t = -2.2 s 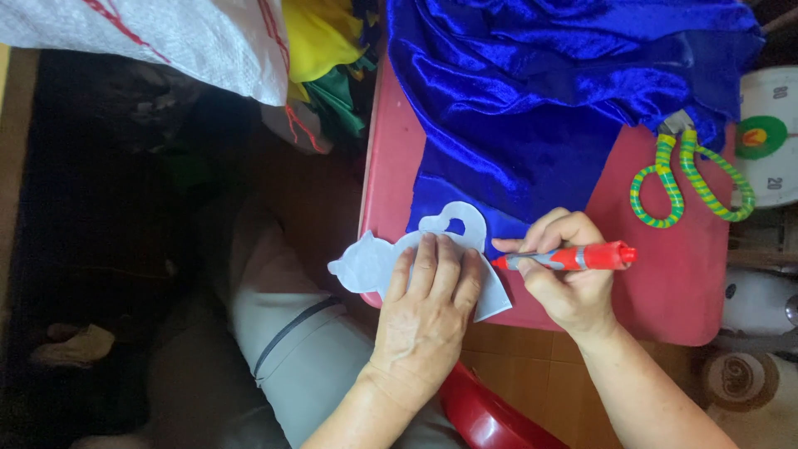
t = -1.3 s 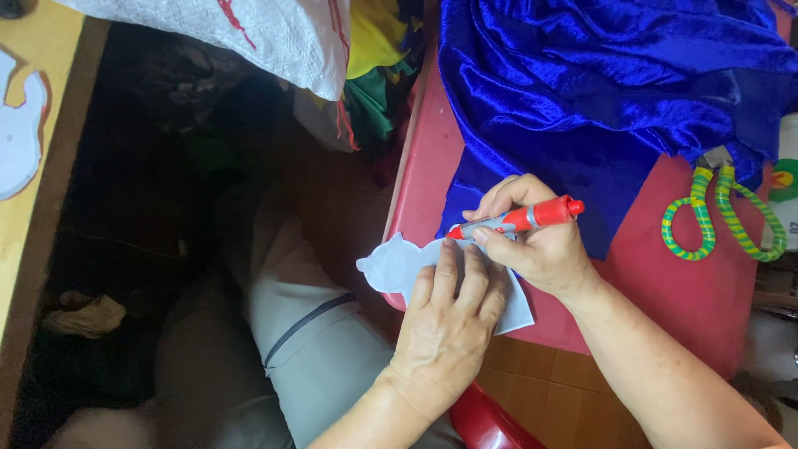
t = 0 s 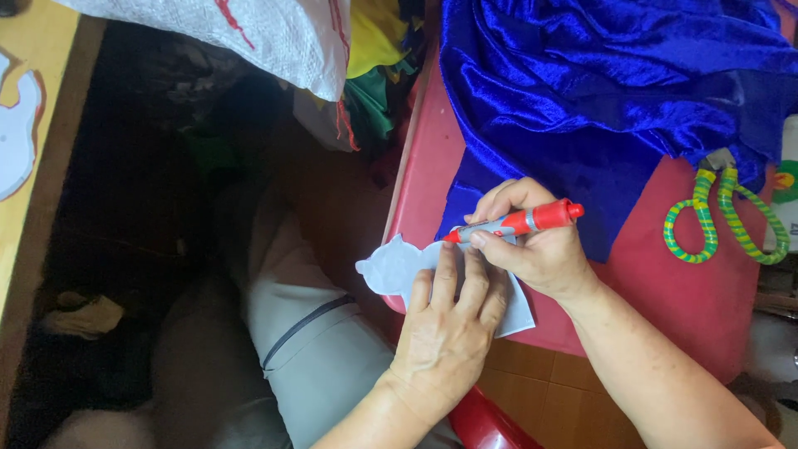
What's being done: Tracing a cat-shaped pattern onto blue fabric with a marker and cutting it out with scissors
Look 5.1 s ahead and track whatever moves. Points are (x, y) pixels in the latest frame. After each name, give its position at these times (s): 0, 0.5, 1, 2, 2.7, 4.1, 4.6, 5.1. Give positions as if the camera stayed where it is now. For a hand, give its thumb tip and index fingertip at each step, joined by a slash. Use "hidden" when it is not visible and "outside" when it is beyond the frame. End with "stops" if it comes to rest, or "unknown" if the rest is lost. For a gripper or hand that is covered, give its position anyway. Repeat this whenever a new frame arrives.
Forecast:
red marker: (515, 223) (514, 224) (563, 237) (562, 235) (569, 242) (563, 241) (572, 246) (560, 242)
right hand: (476, 234)/(494, 220) (478, 234)/(499, 217) (522, 242)/(546, 230) (521, 235)/(547, 227) (525, 237)/(554, 231) (521, 238)/(548, 230) (527, 243)/(554, 235) (517, 244)/(542, 233)

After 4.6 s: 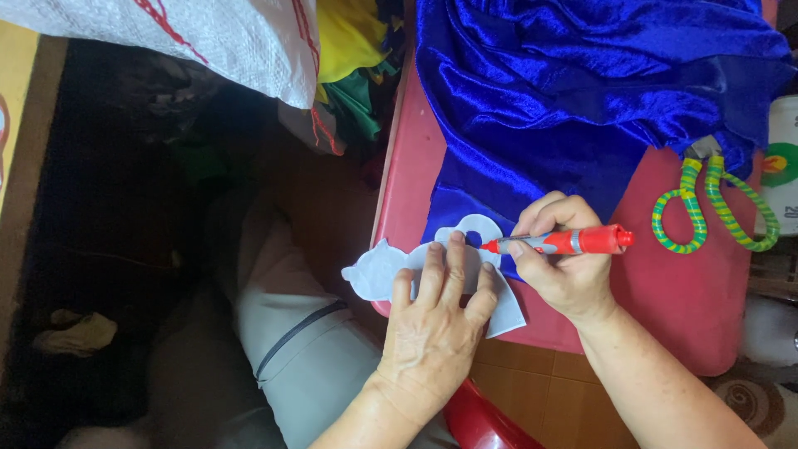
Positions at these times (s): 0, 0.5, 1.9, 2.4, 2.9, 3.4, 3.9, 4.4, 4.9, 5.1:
white cat-shaped paper template: (424, 267) (425, 267) (436, 272) (442, 358) (396, 377) (388, 368) (375, 381) (179, 438) outside outside
red marker: (557, 243) (545, 240) (590, 204) (596, 199) (607, 188) (606, 181) (606, 189) (593, 202) (544, 219) (407, 288)
left hand: (472, 302)/(487, 265) (471, 301)/(486, 265) (451, 347)/(466, 315) (443, 434)/(452, 407) (415, 412)/(403, 407) (404, 418)/(396, 396) (380, 438)/(377, 432) outside unknown
right hand: (512, 241)/(538, 233) (502, 243)/(526, 231) (546, 196)/(567, 188) (549, 194)/(570, 186) (561, 187)/(583, 179) (560, 185)/(582, 177) (562, 183)/(583, 176) (556, 187)/(575, 182) (510, 204)/(530, 190) (378, 269)/(381, 236)

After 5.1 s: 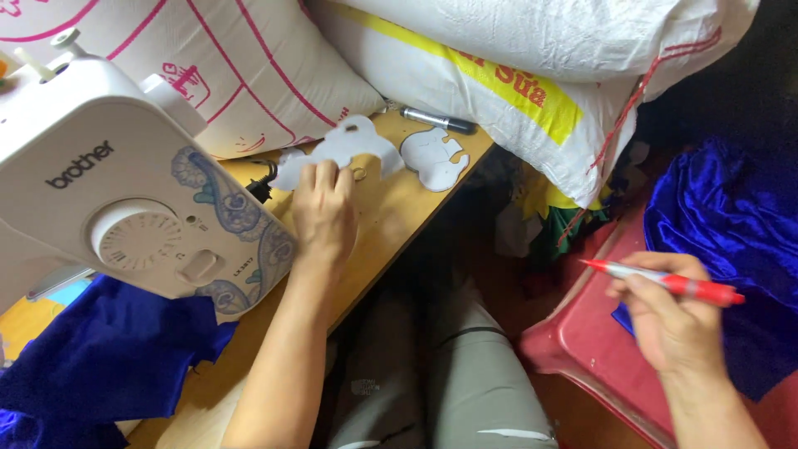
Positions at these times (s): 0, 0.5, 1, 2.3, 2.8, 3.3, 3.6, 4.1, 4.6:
white cat-shaped paper template: (339, 148) (339, 154) (332, 170) (332, 170) (332, 170) (332, 170) hidden hidden hidden
red marker: (662, 281) (518, 298) (615, 313) (473, 269) (400, 111) (452, 151) hidden hidden hidden
red marker cap: (361, 191) (395, 227) (438, 273) hidden hidden (450, 157) hidden hidden hidden
large blue velvet fabric: (736, 231) (736, 231) (736, 231) (736, 231) (736, 231) (736, 231) (736, 231) (736, 231) outside
left hand: (334, 186)/(343, 185) (333, 164)/(333, 161) (441, 278)/(444, 261) (413, 275)/(413, 253) (396, 277)/(366, 238) (581, 372)/(598, 352) (685, 401)/(702, 379) (681, 370)/(706, 363) (673, 363)/(676, 370)
right hand: (631, 281)/(642, 265) (503, 306)/(499, 289) (600, 328)/(599, 315) (473, 272)/(482, 269) (387, 168)/(387, 131) outside outside outside outside

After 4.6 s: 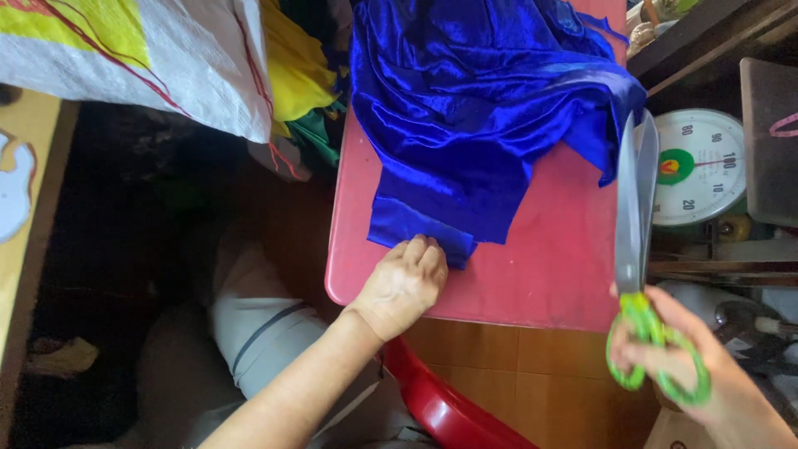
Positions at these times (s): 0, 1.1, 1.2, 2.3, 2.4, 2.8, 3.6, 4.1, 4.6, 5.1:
scissors with green and yellow handles: (633, 281) (568, 284) (568, 280) (540, 261) (539, 263) (518, 253) (500, 238) (579, 304) (587, 321) (540, 352)
small folded blue fabric strip: hidden hidden hidden hidden hidden hidden (420, 229) (437, 262) (437, 262) (379, 258)
left hand: (429, 260)/(435, 261) (428, 255)/(441, 246) (428, 254)/(442, 245) (427, 253)/(441, 246) (427, 254)/(440, 246) (428, 255)/(440, 247) (430, 258)/(439, 253) (414, 246)/(420, 234) (420, 244)/(424, 228) (356, 260)/(367, 241)
right hand: (624, 346)/(620, 317) (598, 310)/(581, 316) (595, 310)/(587, 315) (564, 284)/(586, 287) (563, 287)/(585, 288) (542, 280)/(561, 278) (524, 266)/(526, 274) (589, 341)/(582, 334) (597, 361)/(583, 349) (566, 385)/(538, 385)

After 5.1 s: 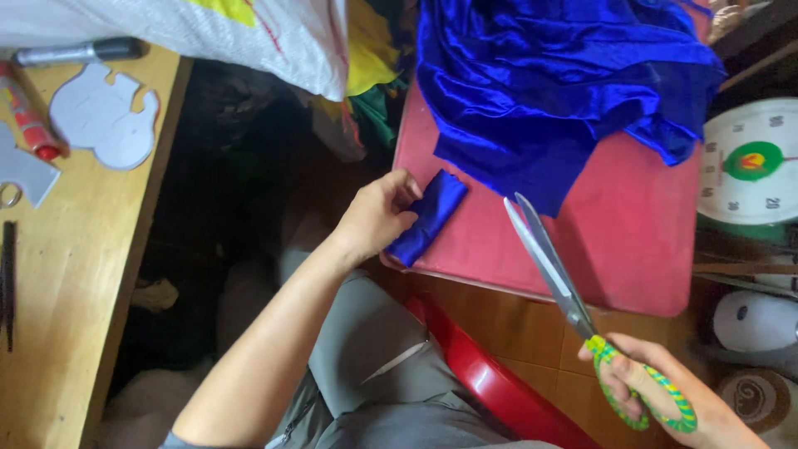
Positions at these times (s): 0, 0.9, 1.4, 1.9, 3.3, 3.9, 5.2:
scissors with green and yellow handles: (583, 324) (492, 329) (483, 332) (473, 334) hidden (532, 180) outside
small folded blue fabric strip: (429, 217) (382, 243) (337, 162) (296, 179) (110, 278) (152, 323) outside
left hand: (406, 221)/(418, 202) (379, 248)/(375, 222) (343, 183)/(323, 144) (310, 208)/(286, 157) (172, 306)/(123, 231) (205, 361)/(165, 280) outside/(125, 422)
right hand: (609, 360)/(579, 361) (534, 351)/(497, 367) unknown

